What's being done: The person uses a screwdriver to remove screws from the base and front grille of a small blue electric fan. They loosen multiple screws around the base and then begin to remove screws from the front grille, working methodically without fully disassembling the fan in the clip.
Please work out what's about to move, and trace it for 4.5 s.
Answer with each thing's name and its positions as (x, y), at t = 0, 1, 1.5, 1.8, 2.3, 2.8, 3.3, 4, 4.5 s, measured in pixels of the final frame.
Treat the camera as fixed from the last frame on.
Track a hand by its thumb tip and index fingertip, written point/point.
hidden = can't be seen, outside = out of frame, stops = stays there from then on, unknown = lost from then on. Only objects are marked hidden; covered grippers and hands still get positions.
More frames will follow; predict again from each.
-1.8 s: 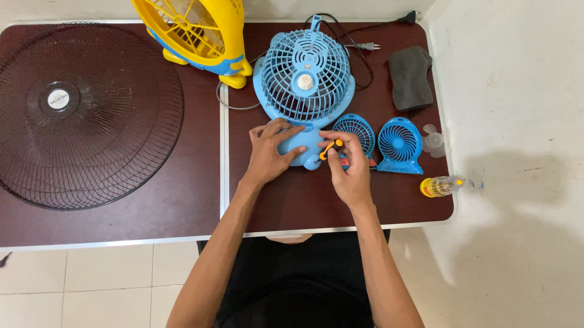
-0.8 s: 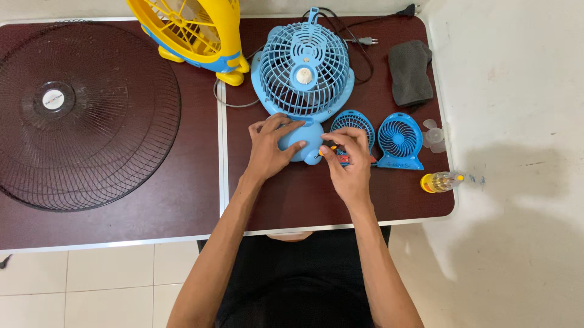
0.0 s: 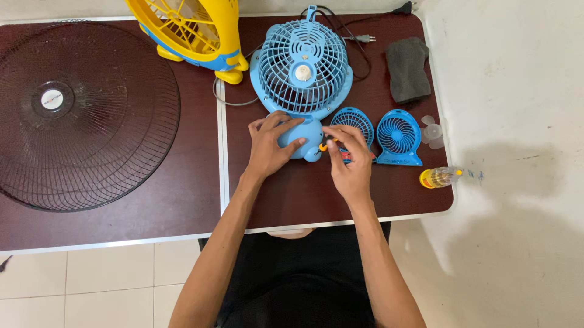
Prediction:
black and orange screwdriver: (326, 145) (363, 156) (366, 161) (366, 162) (369, 165) (371, 165) (367, 164) (286, 156) (287, 153)
left hand: (304, 143)/(301, 121) (308, 158)/(317, 154) (311, 158)/(319, 152) (316, 159)/(321, 151) (304, 159)/(322, 154) (314, 154)/(319, 150) (317, 153)/(319, 145) (238, 159)/(236, 158) (238, 164)/(237, 162)
right hand: (328, 141)/(325, 127) (367, 155)/(372, 142) (372, 156)/(377, 144) (373, 158)/(377, 146) (376, 162)/(380, 151) (378, 163)/(381, 154) (375, 162)/(377, 152) (291, 149)/(288, 138) (294, 147)/(291, 136)

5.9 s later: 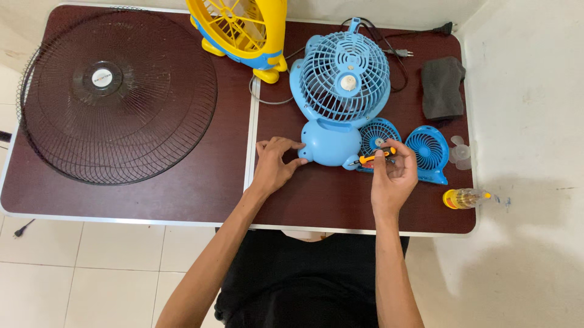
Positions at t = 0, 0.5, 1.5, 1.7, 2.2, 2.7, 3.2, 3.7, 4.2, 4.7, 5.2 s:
black and orange screwdriver: (373, 157) (316, 137) (308, 139) stops
left hand: (307, 162)/(304, 147) (269, 139)/(271, 131) (255, 134)/(260, 130) (260, 133)/(263, 128) (301, 141)/(307, 129) (312, 141)/(312, 132) (319, 145)/(315, 132) (315, 141)/(303, 133) (318, 140)/(308, 125) (313, 136)/(313, 131) (322, 140)/(321, 130)
right hand: (378, 151)/(388, 141) (315, 135)/(319, 122) (306, 142)/(303, 128) (305, 140)/(305, 125) (313, 139)/(315, 131) (330, 145)/(332, 125) stops

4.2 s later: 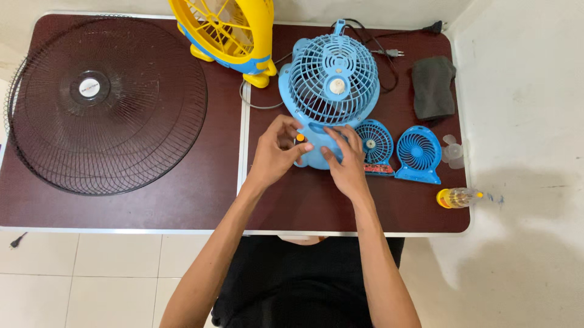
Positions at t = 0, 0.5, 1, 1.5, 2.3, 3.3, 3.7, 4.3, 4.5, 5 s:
left hand: (310, 145)/(300, 131) (306, 142)/(305, 137) (315, 146)/(313, 135) (308, 141)/(299, 143) (305, 143)/(292, 141) (302, 141)/(301, 133) (311, 143)/(295, 135) (305, 142)/(292, 138) (302, 140)/(299, 128) (307, 143)/(299, 135)

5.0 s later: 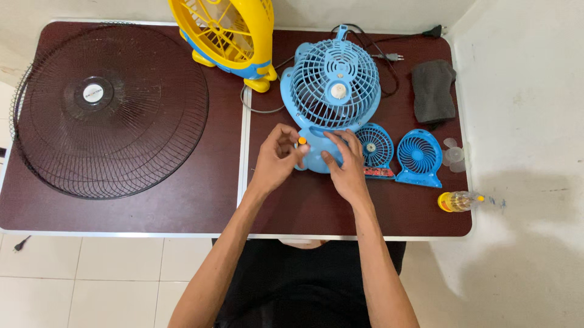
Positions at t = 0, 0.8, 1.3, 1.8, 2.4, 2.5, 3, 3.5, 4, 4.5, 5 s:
black and orange screwdriver: (300, 147) (295, 149) (300, 146) (298, 145) (292, 136) (292, 137) (296, 139) (297, 143) (301, 144) (292, 143) (297, 140)
left hand: (307, 147)/(299, 139) (301, 144)/(305, 143) (298, 142)/(306, 135) (306, 149)/(304, 130) (287, 133)/(293, 121) (292, 135)/(293, 126) (300, 140)/(300, 130) (293, 140)/(302, 128) (313, 147)/(296, 139) (307, 141)/(290, 138) (309, 139)/(292, 137)

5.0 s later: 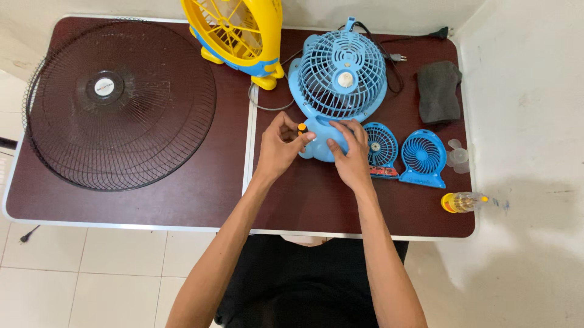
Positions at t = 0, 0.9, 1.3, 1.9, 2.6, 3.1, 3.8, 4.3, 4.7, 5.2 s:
black and orange screwdriver: (302, 134) (302, 135) (287, 143) (292, 153) (289, 156) (290, 155) (291, 158) (286, 152) (283, 145) (282, 143)
left hand: (314, 133)/(297, 131) (319, 137)/(297, 138) (301, 144)/(280, 143) (292, 158)/(302, 149) (302, 158)/(297, 157) (297, 156)/(300, 145) (293, 162)/(299, 147) (298, 150)/(295, 143) (301, 149)/(298, 144) (301, 150)/(300, 144)

